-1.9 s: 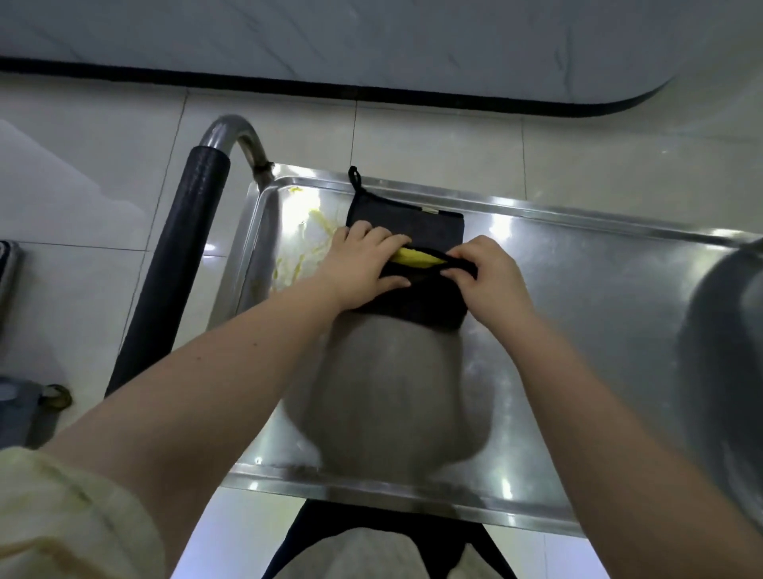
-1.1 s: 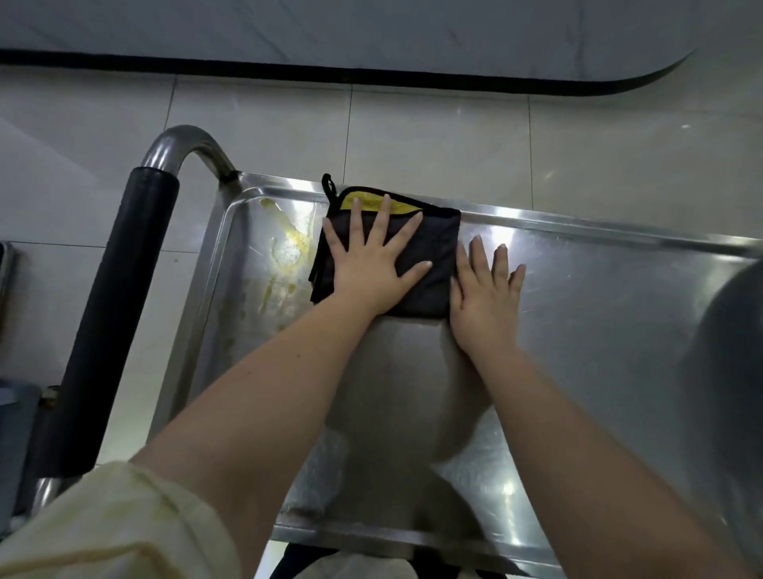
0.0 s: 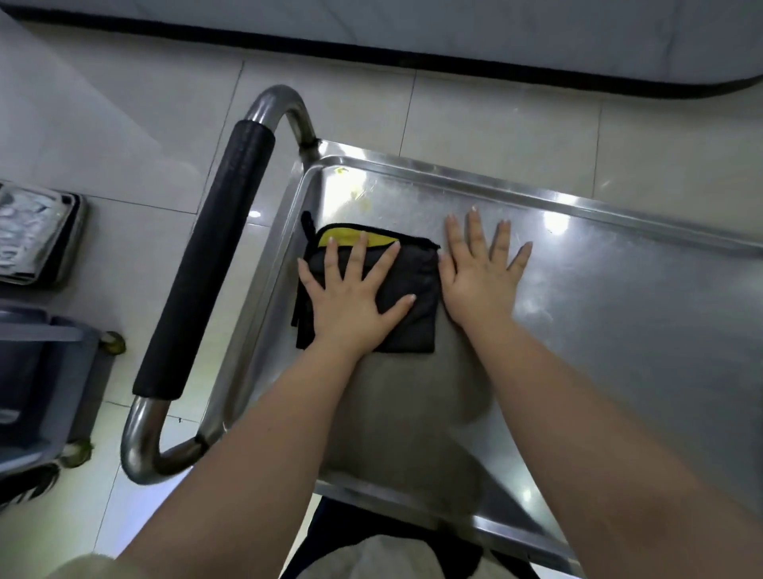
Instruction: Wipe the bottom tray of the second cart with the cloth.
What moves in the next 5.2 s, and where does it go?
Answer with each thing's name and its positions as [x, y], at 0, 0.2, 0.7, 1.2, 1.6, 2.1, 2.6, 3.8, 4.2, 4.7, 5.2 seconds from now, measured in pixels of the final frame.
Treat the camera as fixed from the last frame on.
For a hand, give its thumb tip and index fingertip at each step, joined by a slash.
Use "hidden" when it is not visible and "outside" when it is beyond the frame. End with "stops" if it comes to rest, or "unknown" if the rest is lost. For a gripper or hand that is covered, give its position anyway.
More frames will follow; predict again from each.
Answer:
dark grey and yellow cloth: [368, 290] [361, 226] [345, 318] [367, 298] [390, 235] [342, 386] [310, 379] [377, 404] [521, 457] [483, 459] [643, 506]
left hand: [410, 293]/[392, 242] [401, 225]/[381, 179] [385, 328]/[365, 276] [410, 307]/[396, 254] [432, 251]/[421, 199] [380, 405]/[369, 345] [340, 396]/[335, 339] [414, 423]/[394, 359] [556, 488]/[546, 418] [525, 484]/[503, 410] [649, 574]/[642, 497]
right hand: [445, 252]/[456, 216] [442, 253]/[456, 217] [442, 255]/[456, 219] [454, 348]/[477, 308] [458, 333]/[481, 292] [458, 342]/[480, 302] [473, 426]/[494, 382] [575, 452]/[600, 403] [599, 456]/[609, 409] [707, 494]/[727, 449] outside/[665, 509]

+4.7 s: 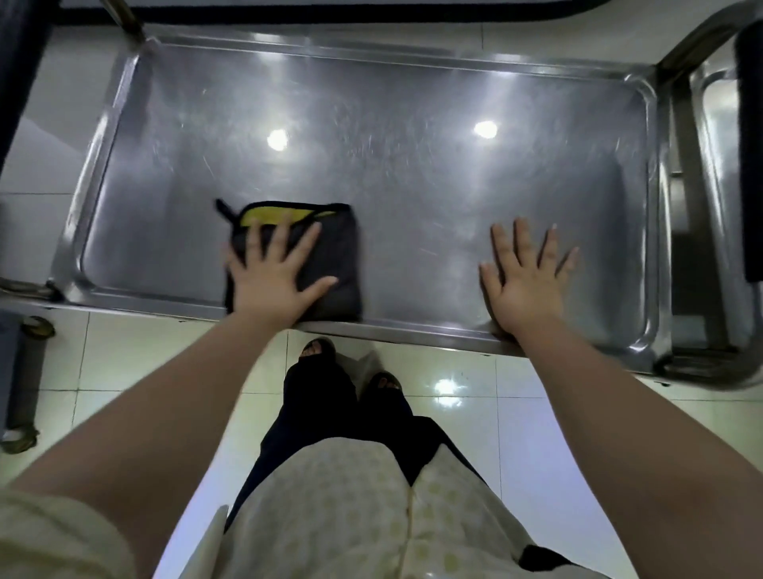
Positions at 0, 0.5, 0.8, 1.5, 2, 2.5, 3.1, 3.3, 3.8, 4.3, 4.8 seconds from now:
dark grey and yellow cloth: [294, 263] [421, 267] [420, 265] [415, 247] [301, 337] [322, 479] [424, 397] [457, 336] [471, 310] [472, 323] [518, 319]
left hand: [332, 275]/[311, 223] [428, 315]/[425, 265] [424, 326]/[419, 278] [367, 227]/[378, 216] [222, 319]/[253, 301] [278, 459]/[283, 446] [398, 379]/[409, 375] [435, 317]/[435, 300] [444, 328]/[453, 324] [455, 338]/[461, 326] [441, 284]/[448, 263]
right hand: [488, 262]/[501, 225] [450, 323]/[449, 275] [450, 314]/[448, 296] [435, 206]/[437, 192] [365, 324]/[354, 318] [362, 488]/[359, 474] [458, 406]/[453, 394] [494, 329]/[496, 313] [494, 340]/[491, 328] [493, 344]/[491, 337] [490, 310]/[509, 289]

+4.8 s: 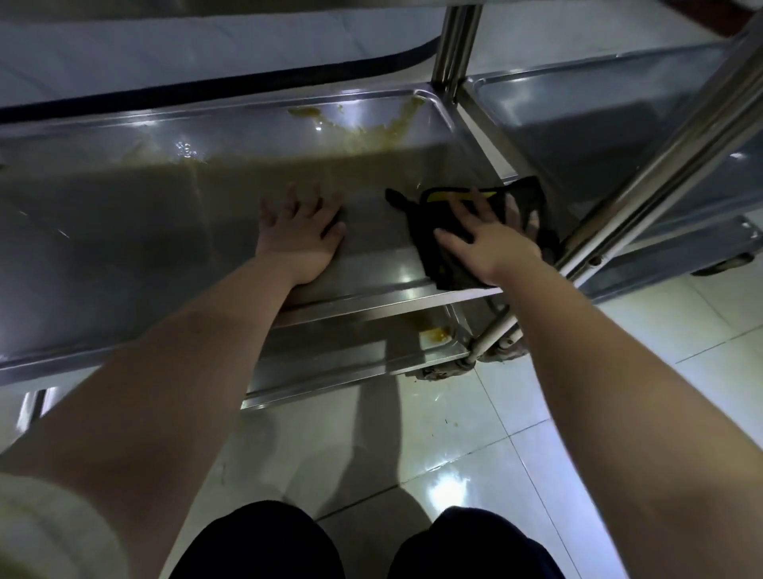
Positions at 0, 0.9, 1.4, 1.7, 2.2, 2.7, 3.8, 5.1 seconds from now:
dark grey and yellow cloth: [479, 234] [392, 204] [401, 210] [411, 242] [415, 161] [449, 225] [388, 259] [302, 230]
left hand: [339, 223]/[340, 192] [313, 192]/[306, 165] [318, 194]/[310, 164] [328, 203]/[313, 169] [333, 203]/[317, 167] [332, 203]/[315, 168] [245, 199]/[247, 176] [220, 197]/[213, 169]
right hand: [432, 233]/[446, 200] [356, 202]/[356, 169] [368, 217]/[367, 181] [378, 246]/[375, 208] [388, 163]/[393, 136] [417, 228]/[415, 193] [352, 272]/[349, 228] [256, 238]/[261, 201]

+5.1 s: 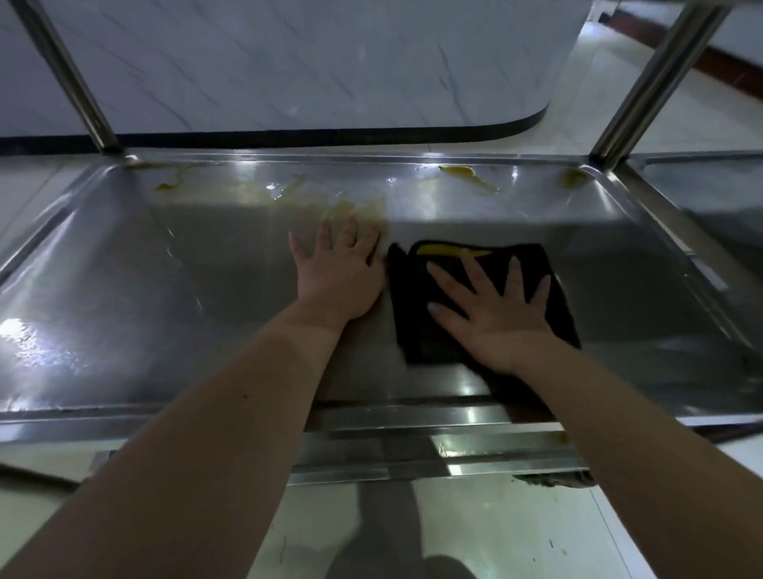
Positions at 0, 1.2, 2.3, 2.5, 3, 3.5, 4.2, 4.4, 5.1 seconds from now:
dark grey and yellow cloth: [482, 301] [387, 332] [326, 226] [328, 228] [321, 362] [259, 311] [197, 356] [195, 363] [214, 226]
left hand: [382, 248]/[375, 218] [227, 251]/[228, 222] [225, 251]/[229, 220] [224, 250]/[227, 219] [223, 241]/[228, 210] [304, 308]/[281, 255] [249, 356]/[238, 295] [249, 362]/[224, 299] [265, 210]/[252, 180]
right hand: [429, 302]/[433, 260] [333, 335]/[327, 288] [275, 220]/[291, 192] [277, 228]/[293, 198] [311, 320]/[322, 268] [359, 303]/[363, 268] [324, 285]/[346, 254] [283, 258]/[291, 223] [296, 256]/[298, 222]

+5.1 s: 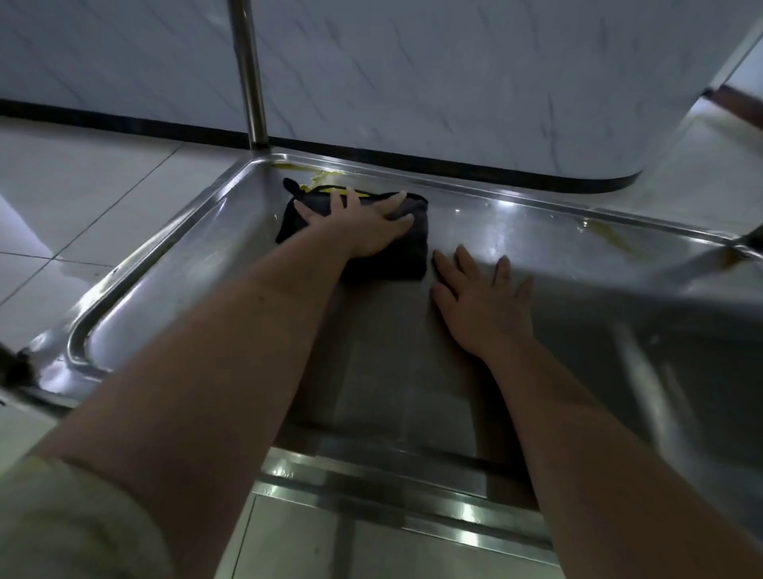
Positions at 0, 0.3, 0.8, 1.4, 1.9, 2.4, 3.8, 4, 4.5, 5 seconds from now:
dark grey and yellow cloth: [355, 233] [334, 262] [258, 365] [257, 245] [211, 294] [228, 272] [456, 358] [475, 280] [512, 360] [604, 384]
left hand: [413, 227]/[398, 195] [402, 276]/[389, 230] [344, 400]/[343, 315] [326, 257]/[315, 210] [284, 313]/[285, 256] [304, 285]/[297, 232] [553, 390]/[525, 314] [559, 299]/[525, 248] [611, 400]/[576, 322] [722, 426]/[670, 343]
right hand: [437, 279]/[440, 245] [432, 279]/[437, 248] [391, 266]/[419, 239] [352, 300]/[373, 250] [347, 304]/[370, 255] [349, 309]/[371, 258] [558, 325]/[566, 284] [591, 346]/[593, 298] [610, 354]/[609, 308] [744, 394]/[735, 353]

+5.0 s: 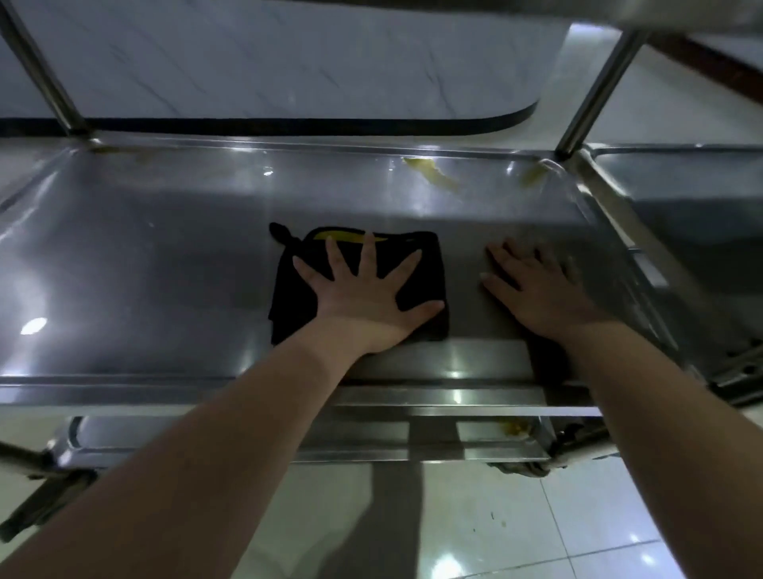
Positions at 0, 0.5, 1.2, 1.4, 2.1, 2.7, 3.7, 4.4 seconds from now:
dark grey and yellow cloth: [360, 286] [408, 227] [409, 315] [418, 317] [534, 249] [545, 268] [551, 326] [664, 436]
left hand: [438, 300]/[415, 244] [476, 237]/[450, 197] [373, 265]/[373, 227] [394, 252]/[397, 216] [450, 259]/[450, 226] [453, 257]/[451, 225] [555, 381]/[551, 323] [554, 392]/[586, 368]
right hand: [483, 275]/[489, 245] [483, 269]/[495, 235] [387, 309]/[397, 262] [365, 317]/[380, 270] [493, 243]/[500, 209] [503, 264]/[511, 227] [624, 340]/[603, 330] outside/[754, 387]

